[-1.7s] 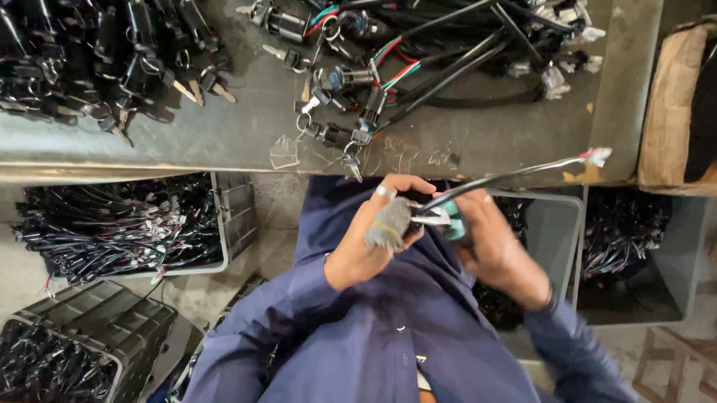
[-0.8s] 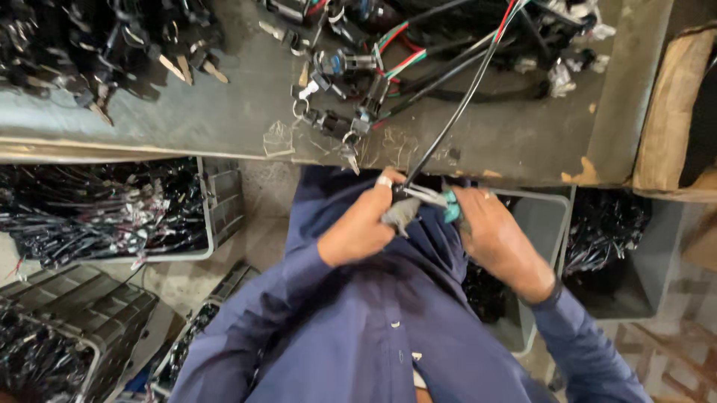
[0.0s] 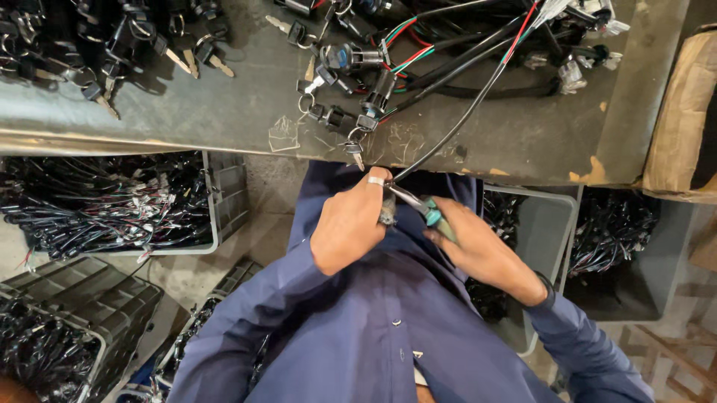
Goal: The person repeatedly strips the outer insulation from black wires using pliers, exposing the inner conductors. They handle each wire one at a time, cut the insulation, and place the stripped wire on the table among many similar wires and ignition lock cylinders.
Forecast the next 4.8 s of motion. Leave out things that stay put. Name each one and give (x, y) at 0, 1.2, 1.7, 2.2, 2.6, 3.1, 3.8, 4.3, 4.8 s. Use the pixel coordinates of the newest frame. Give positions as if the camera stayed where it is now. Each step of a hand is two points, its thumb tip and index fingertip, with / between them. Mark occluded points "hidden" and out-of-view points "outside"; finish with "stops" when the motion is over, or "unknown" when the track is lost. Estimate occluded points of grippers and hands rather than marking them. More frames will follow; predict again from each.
teal-handled needle-nose pliers: (431, 215) (439, 215) (484, 115) (518, 96) stops
ignition lock with black cable: (450, 134) (468, 142) hidden hidden hidden hidden hidden hidden hidden
ignition lock with black cable: hidden hidden hidden (466, 80) (518, 138) (553, 200) (544, 155) (532, 177) (518, 195)
left hand: (380, 213)/(385, 178) (405, 216)/(407, 169) (260, 30)/outside (400, 112)/(428, 109) (442, 215)/(452, 202) (451, 233)/(464, 217) (441, 202)/(452, 161) (430, 208)/(455, 163) (430, 218)/(461, 177)
right hand: (429, 232)/(432, 203) (429, 221)/(438, 206) (485, 153)/(507, 108) (531, 119)/(489, 101) (690, 32)/(670, 11) outside (475, 187)/(473, 172) (461, 188)/(465, 174) (444, 194)/(450, 189)

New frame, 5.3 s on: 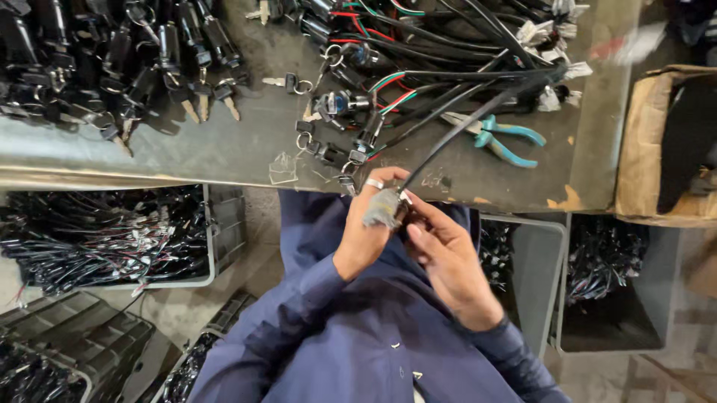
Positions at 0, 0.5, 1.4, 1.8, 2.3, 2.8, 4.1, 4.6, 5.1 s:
teal-handled needle-nose pliers: (487, 132) (487, 132) (447, 247) (452, 237) (442, 225) (431, 230) (429, 232) (459, 156) (469, 143)
ignition lock with black cable: (454, 134) (492, 210) (479, 177) (499, 204) (435, 152) (428, 156) (460, 175) hidden hidden
left hand: (404, 203)/(405, 178) (441, 252)/(448, 213) (400, 193)/(422, 196) (414, 231)/(422, 209) (398, 234)/(402, 201) (399, 230)/(397, 223) (401, 251)/(407, 208) (257, 13)/outside (376, 134)/(407, 71)
right hand: (418, 233)/(412, 201) (438, 253)/(437, 233) (435, 268)/(435, 236) (451, 238)/(444, 215) (449, 241)/(442, 209) (448, 247)/(436, 218) (426, 241)/(423, 225) (463, 172)/(472, 141) (477, 172)/(478, 140)

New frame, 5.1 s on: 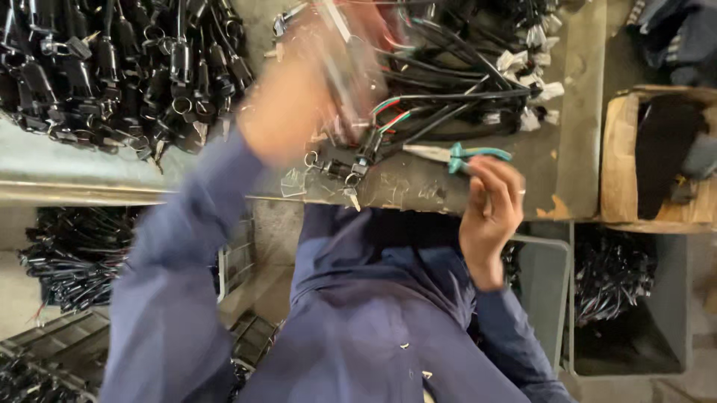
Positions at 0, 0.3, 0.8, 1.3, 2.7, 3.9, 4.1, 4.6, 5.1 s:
teal-handled needle-nose pliers: (458, 158) (458, 158) (458, 158) (458, 158) (458, 158) (458, 158) (458, 158) (476, 182) (457, 247)
ignition lock with black cable: (375, 50) (494, 181) (519, 215) (478, 178) (488, 220) (448, 192) (504, 191) (447, 141) (495, 225)
left hand: (375, 147)/(398, 93) (417, 235)/(424, 207) (434, 262)/(448, 238) (417, 243)/(424, 232) (420, 243)/(425, 213) (420, 236)/(419, 207) (427, 225)/(437, 211) (407, 195)/(407, 188) (425, 244)/(438, 221)
right hand: (465, 178)/(465, 152) (615, 128)/(572, 126) (703, 159)/(652, 166) (452, 207)/(442, 193) (432, 236)/(436, 224) (426, 242)/(423, 224) (430, 236)/(426, 223) (464, 194)/(492, 176) (456, 251)/(454, 226)

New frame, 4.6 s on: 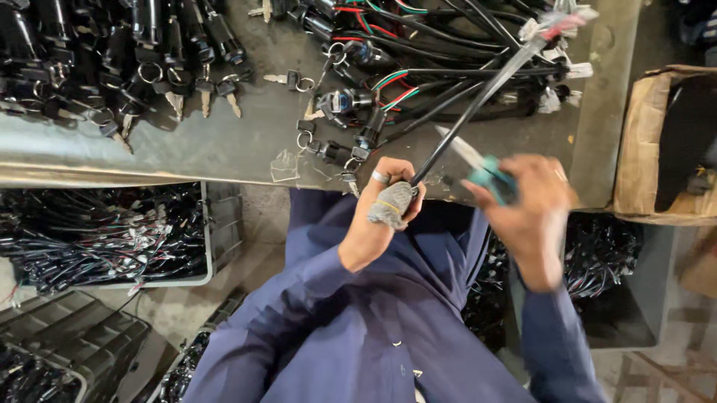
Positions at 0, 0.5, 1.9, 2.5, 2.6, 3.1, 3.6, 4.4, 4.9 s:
teal-handled needle-nose pliers: (486, 174) (461, 243) (437, 232) (423, 239) (420, 238) (414, 242) (425, 231) (468, 150) (476, 142)
ignition lock with black cable: (457, 127) (508, 224) (447, 154) (439, 151) (441, 147) (441, 149) (434, 141) hidden hidden
ignition lock with black cable: hidden hidden hidden hidden hidden hidden hidden outside (501, 166)
left hand: (410, 186)/(410, 178) (429, 242)/(444, 218) (403, 231)/(400, 212) (378, 226)/(380, 206) (376, 222)/(377, 203) (389, 236)/(392, 205) (383, 235)/(379, 187) outside (434, 225)/(439, 213)
right hand: (471, 186)/(504, 168) (459, 246)/(460, 221) (447, 245)/(436, 218) (426, 244)/(425, 233) (423, 246)/(426, 235) (407, 254)/(408, 237) (427, 248)/(423, 232) (485, 171)/(483, 142) (491, 174)/(474, 157)

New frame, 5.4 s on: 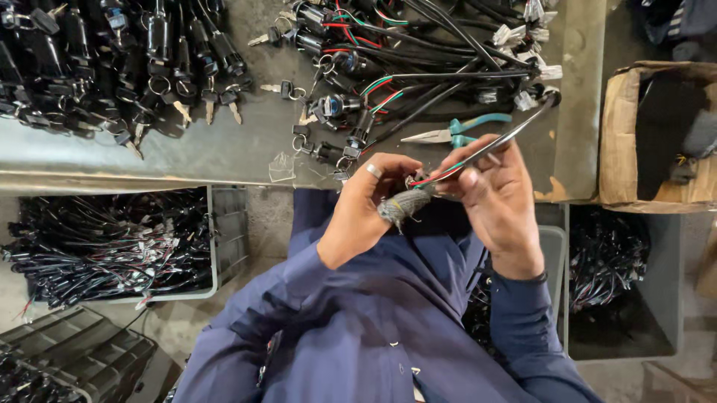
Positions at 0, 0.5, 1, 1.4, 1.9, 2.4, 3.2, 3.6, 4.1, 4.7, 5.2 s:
ignition lock with black cable: (476, 157) (459, 158) hidden hidden hidden hidden hidden hidden hidden hidden hidden
blue-faced ignition lock with black cable: (409, 77) (409, 77) (409, 77) (409, 77) (405, 66) (455, 154) (515, 202) (501, 138) (486, 179) (451, 117) (465, 143)
left hand: (420, 198)/(415, 164) (421, 211)/(423, 188) (310, 34)/(308, 2) (324, 33)/outside (345, 108)/(340, 81) (417, 204)/(427, 169) (441, 238)/(446, 224) (417, 215)/(426, 191) (414, 212)/(421, 169) (409, 187)/(407, 163) (411, 197)/(421, 178)
right hand: (471, 172)/(475, 143) (434, 187)/(450, 158) (468, 154)/(479, 141) (463, 157)/(476, 126) (469, 150)/(481, 123) (496, 119)/(449, 110) outside/(673, 150) (445, 180)/(441, 171) (431, 197)/(446, 172) (426, 206)/(428, 179) (420, 218)/(420, 202)

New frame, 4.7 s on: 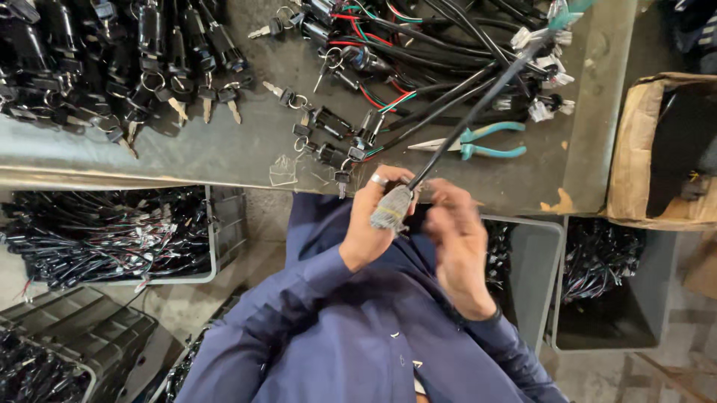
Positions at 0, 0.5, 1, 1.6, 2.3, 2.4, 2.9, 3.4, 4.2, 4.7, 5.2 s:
teal-handled needle-nose pliers: (468, 143) (468, 143) (468, 144) (446, 234) (446, 223) (441, 229) (431, 231) (420, 239) (423, 246) (430, 238) (445, 179)
blue-faced ignition lock with black cable: (462, 125) (474, 152) (483, 129) (463, 139) (438, 161) (428, 136) (425, 141) (425, 139) (453, 170) (424, 128) hidden
left hand: (414, 198)/(413, 173) (416, 208)/(426, 188) (416, 176)/(430, 162) (379, 165)/(415, 168) (403, 227)/(408, 197) (399, 230)/(401, 199) (396, 229)/(394, 216) (374, 227)/(372, 206) (398, 260)/(419, 228) (360, 223)/(355, 196) (371, 138)/(369, 94)
right hand: (430, 217)/(433, 187) (423, 227)/(424, 210) (460, 163)/(491, 133) (434, 251)/(439, 223) (449, 245)/(441, 207) (448, 253)/(438, 212) (443, 251)/(431, 221) (417, 251)/(421, 236) (403, 248)/(405, 226) (420, 244)/(427, 231) (456, 204)/(458, 171)

